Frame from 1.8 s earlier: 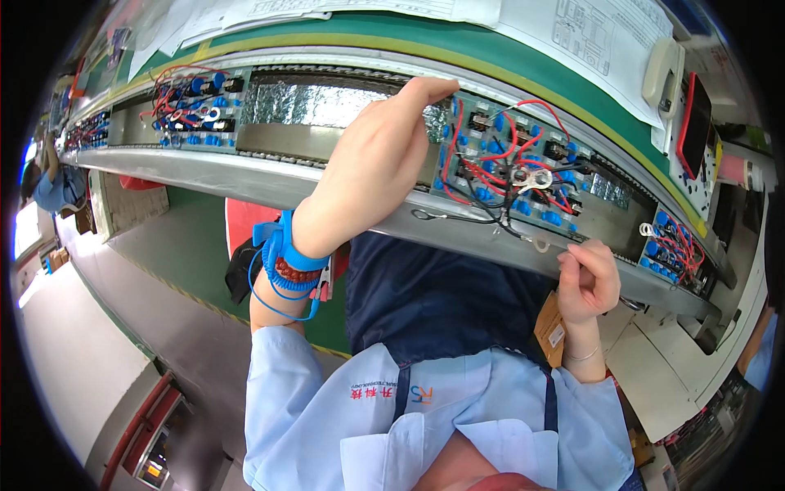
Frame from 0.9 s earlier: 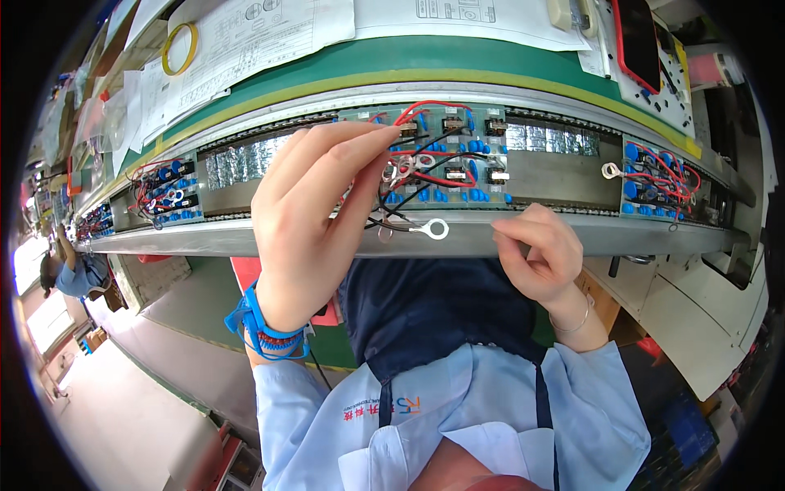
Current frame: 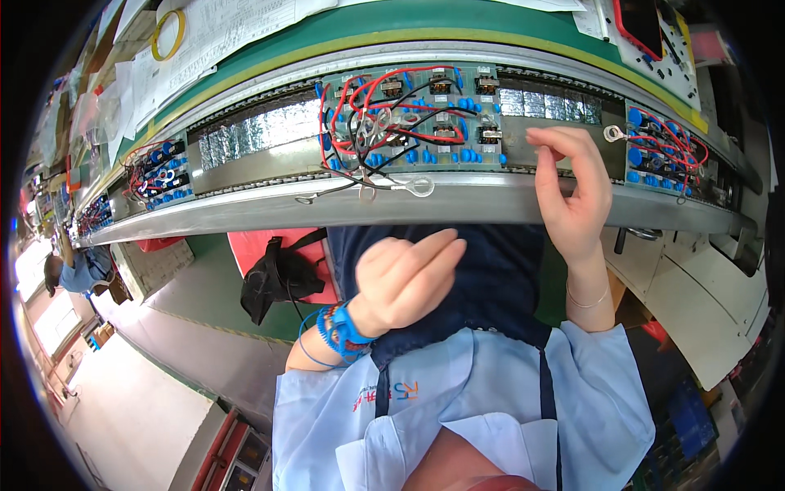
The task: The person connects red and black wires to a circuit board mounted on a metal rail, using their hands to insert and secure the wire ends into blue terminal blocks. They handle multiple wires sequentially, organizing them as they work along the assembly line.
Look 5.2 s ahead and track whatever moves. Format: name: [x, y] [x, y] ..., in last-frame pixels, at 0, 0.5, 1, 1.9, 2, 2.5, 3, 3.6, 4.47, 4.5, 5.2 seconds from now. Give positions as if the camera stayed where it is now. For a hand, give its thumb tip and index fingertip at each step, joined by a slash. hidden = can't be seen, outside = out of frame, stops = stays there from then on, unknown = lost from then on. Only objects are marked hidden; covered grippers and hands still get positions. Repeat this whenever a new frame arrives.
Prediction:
small blue capacitor: [503, 158] [503, 158] [502, 157] [500, 159] [508, 165] [523, 212] [506, 207] [509, 216] [514, 160] [512, 160] [505, 159]
left hand: [436, 253]/[453, 241] [470, 221]/[466, 193] [476, 220]/[461, 204] [472, 246]/[480, 231] [478, 246]/[484, 225] [500, 219]/[510, 201] [509, 232]/[508, 230] [504, 228]/[508, 239] [483, 237]/[492, 248] [480, 239]/[490, 250] [457, 249]/[467, 253]
right hand: [538, 155]/[532, 136] [525, 167]/[521, 154] [519, 168]/[518, 154] [509, 169]/[509, 155] [513, 178]/[511, 163] [520, 220]/[522, 204] [516, 211]/[511, 197] [513, 216]/[505, 203] [521, 171]/[525, 157] [519, 169]/[524, 156] [516, 170]/[518, 157]

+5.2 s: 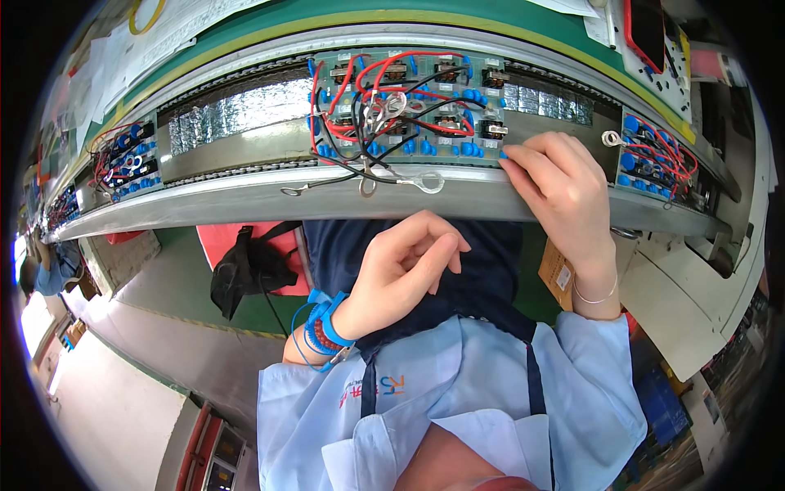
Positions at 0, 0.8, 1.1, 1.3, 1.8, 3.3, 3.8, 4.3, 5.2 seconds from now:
green circuit board with red and black wires: [408, 107] [408, 107] [408, 107] [408, 107] [415, 106] [569, 130] [576, 134] stops
left hand: [450, 246]/[459, 250] [331, 189]/[322, 158] [291, 218]/[287, 197] [202, 193]/[220, 147] [228, 124]/[276, 104] [509, 128]/[498, 107] [538, 173]/[544, 163] [532, 147]/[533, 138] [488, 161]/[541, 150]
right hand: [511, 166]/[516, 154] [469, 206]/[475, 195] [469, 208]/[478, 195] [472, 226]/[494, 219] [469, 234]/[498, 237] [550, 260]/[547, 237] [579, 207]/[581, 198] [587, 188]/[596, 171] [585, 191]/[586, 192]

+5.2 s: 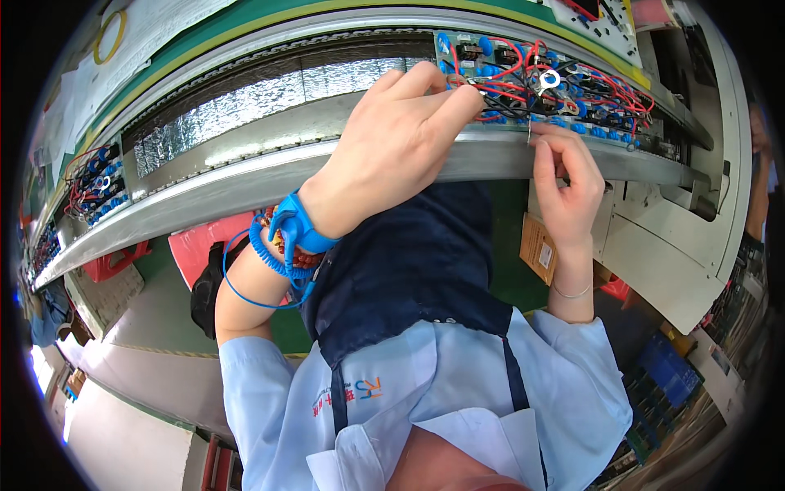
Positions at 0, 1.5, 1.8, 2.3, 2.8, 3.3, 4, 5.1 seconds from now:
black wire with ring terminal: hidden hidden hidden hidden [515, 103] [494, 94] [502, 101] [481, 143]
left hand: [426, 126]/[476, 104] [422, 69]/[433, 48] outside outside outside outside [444, 94]/[454, 81] [399, 132]/[415, 121]
right hand: [536, 143]/[538, 144] [570, 143]/[572, 123] [498, 198]/[492, 190] [512, 147]/[526, 129] [527, 126]/[541, 134] [514, 113]/[531, 107] [562, 131]/[570, 119] [523, 188]/[531, 172]

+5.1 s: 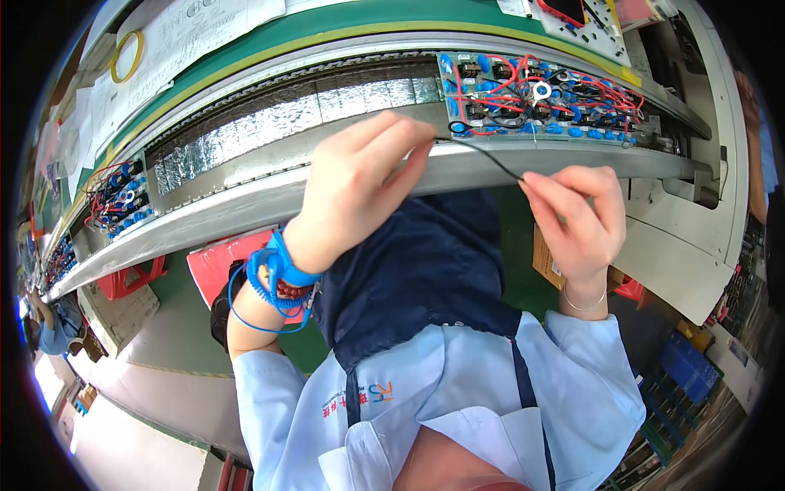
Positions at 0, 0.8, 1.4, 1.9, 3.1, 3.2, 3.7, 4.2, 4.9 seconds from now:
black wire with ring terminal: [486, 152] [472, 178] [475, 171] [481, 166] [503, 145] [504, 139] [501, 112] [500, 111] [504, 133]
left hand: [411, 146]/[426, 135] [428, 153]/[441, 144] [429, 149]/[439, 139] [434, 144]/[447, 132] [453, 145]/[457, 135] [453, 144]/[457, 134] [454, 138]/[458, 128] [456, 140]/[456, 130] [389, 137]/[394, 125]
right hand: [527, 190]/[532, 174] [513, 215]/[513, 197] [513, 207]/[517, 188] [512, 203]/[519, 187] [541, 169]/[544, 150] [543, 159]/[546, 137] [539, 105]/[538, 80] [547, 104]/[544, 77] [550, 151]/[551, 128]

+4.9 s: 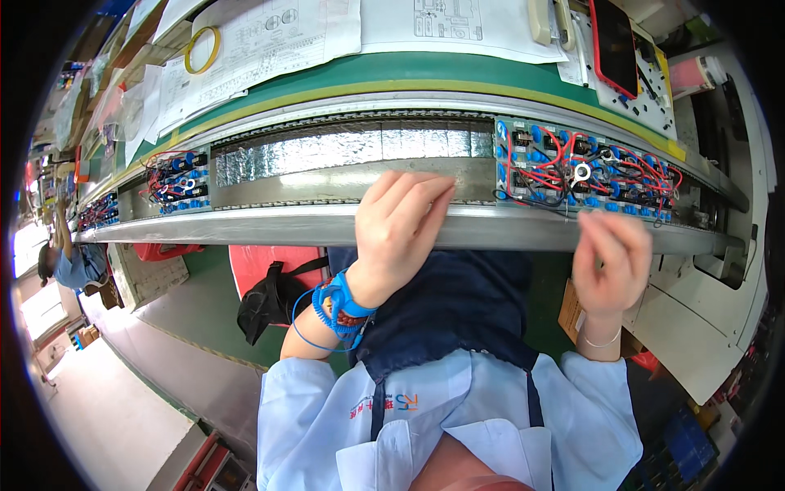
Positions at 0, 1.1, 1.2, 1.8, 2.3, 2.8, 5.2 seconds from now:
black wire with ring terminal: [542, 207] [528, 233] [528, 233] [521, 230] [522, 229] [523, 229] hidden
left hand: [442, 191]/[448, 183] [470, 214]/[476, 205] [476, 217]/[482, 206] [481, 199]/[512, 192] [468, 197]/[496, 193] [465, 164]/[481, 156] [515, 176]/[525, 164]
right hand: [581, 228]/[583, 211] [523, 260]/[541, 252] [520, 259]/[537, 252] [521, 252]/[532, 251] [525, 250]/[536, 248] [525, 248]/[536, 247] [533, 246]/[542, 246]

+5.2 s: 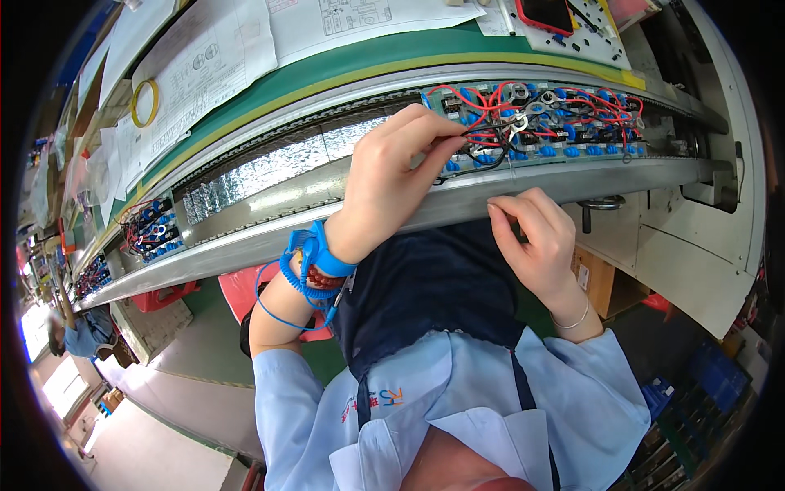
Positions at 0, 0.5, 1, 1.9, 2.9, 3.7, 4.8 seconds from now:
black wire with ring terminal: hidden hidden hidden hidden [511, 186] [520, 192] [556, 161]
left hand: [451, 144]/[458, 129] [461, 142]/[461, 123] [456, 148]/[469, 132] [457, 170]/[456, 155] [478, 220]/[482, 208] [485, 227]/[507, 210] [520, 209]/[554, 189]
right hand: [491, 211]/[499, 208] [489, 212]/[497, 210] [486, 212]/[493, 210] [487, 214]/[494, 209] [515, 204]/[523, 193] [518, 186]/[524, 169] [566, 176]/[569, 161]

